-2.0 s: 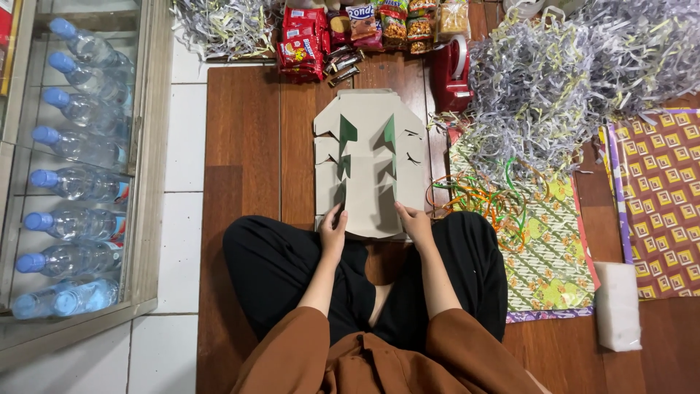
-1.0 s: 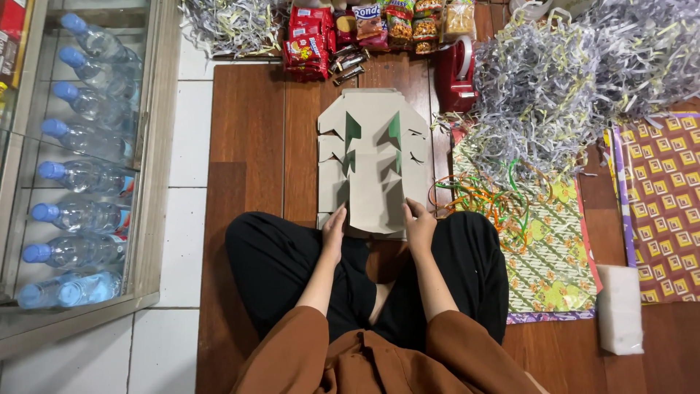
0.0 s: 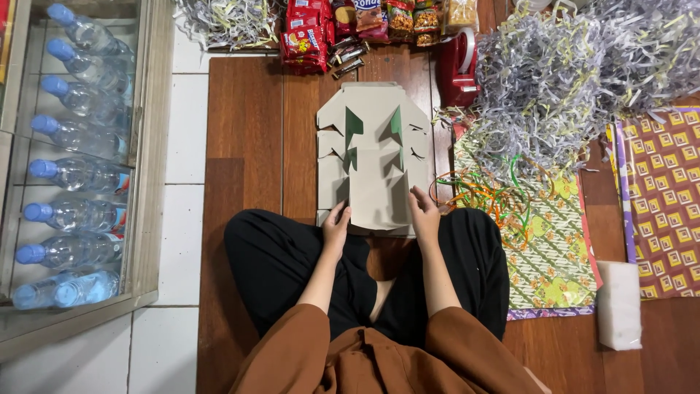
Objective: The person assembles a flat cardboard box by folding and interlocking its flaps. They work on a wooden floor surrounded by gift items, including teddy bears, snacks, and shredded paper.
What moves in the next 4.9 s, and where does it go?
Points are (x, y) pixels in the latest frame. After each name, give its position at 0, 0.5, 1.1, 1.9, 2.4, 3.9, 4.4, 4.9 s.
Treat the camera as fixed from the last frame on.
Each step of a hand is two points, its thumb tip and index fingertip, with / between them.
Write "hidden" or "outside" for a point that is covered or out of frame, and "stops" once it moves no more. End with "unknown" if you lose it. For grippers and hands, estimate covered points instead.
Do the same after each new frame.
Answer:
right hand: (409, 194)/(414, 187) (417, 200)/(418, 202) (408, 199)/(411, 204) (359, 164)/(366, 145) (354, 156)/(352, 140) (361, 187)/(362, 178) stops

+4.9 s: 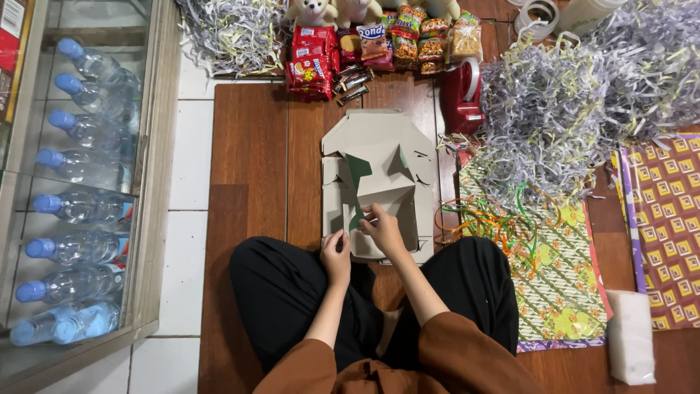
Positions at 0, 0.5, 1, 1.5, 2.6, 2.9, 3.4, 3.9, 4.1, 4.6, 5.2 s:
left hand: (344, 234)/(343, 230) (341, 228)/(337, 223) (348, 229)/(343, 224) (351, 229)/(347, 227) (348, 231)/(348, 228) (349, 229)/(349, 224) (349, 229)/(350, 222) (355, 235)/(351, 221) (350, 233)/(350, 218) (353, 235)/(352, 217) (339, 231)/(336, 214)
right hand: (361, 222)/(362, 211) (357, 219)/(360, 204) (363, 217)/(365, 204) (359, 224)/(363, 211) (360, 223)/(359, 210) (362, 220)/(362, 209) (354, 229)/(356, 220) (367, 241)/(354, 230) (380, 237)/(365, 216) (405, 218)/(437, 202) (410, 210)/(404, 193)

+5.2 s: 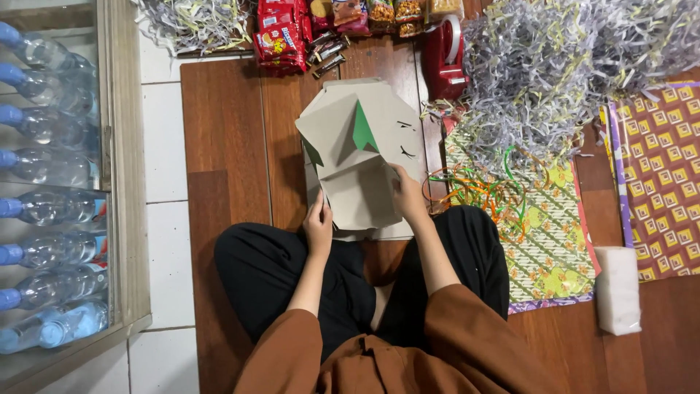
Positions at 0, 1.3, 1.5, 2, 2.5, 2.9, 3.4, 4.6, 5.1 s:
folding cardboard box with green flaps: (351, 170) (352, 170) (353, 171) (355, 170) (353, 175) (350, 174) (351, 176) (357, 176) (373, 181)
left hand: (324, 209)/(320, 192) (326, 206)/(320, 190) (328, 206)/(322, 190) (337, 209)/(324, 202) (344, 222)/(327, 211) (347, 223)/(329, 210) (348, 224)/(330, 211) (348, 223)/(332, 210) (337, 216)/(328, 203)
right hand: (394, 182)/(387, 165) (400, 186)/(415, 159) (404, 188)/(401, 166) (403, 187)/(408, 178) (411, 179)/(410, 173) (391, 170)/(396, 171) (395, 171)/(388, 169) (402, 179)/(396, 169) (408, 205)/(418, 187)

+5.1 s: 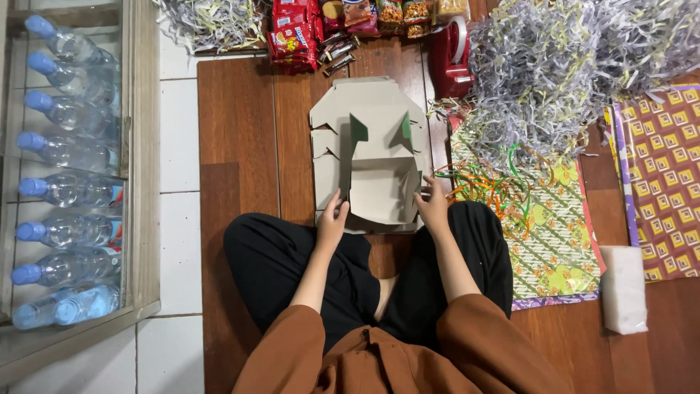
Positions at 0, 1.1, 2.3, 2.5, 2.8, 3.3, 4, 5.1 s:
folding cardboard box with green flaps: (382, 170) (397, 156) (388, 170) (387, 170) (385, 174) stops
left hand: (346, 203)/(338, 191) (348, 210)/(330, 191) (347, 211)/(348, 212) (347, 210)/(348, 212) (347, 213)/(351, 214) (349, 212)/(354, 213) stops
right hand: (415, 194)/(425, 176) (399, 201)/(415, 190) (387, 204)/(386, 204) (387, 204)/(387, 203) (383, 209)/(383, 207) stops

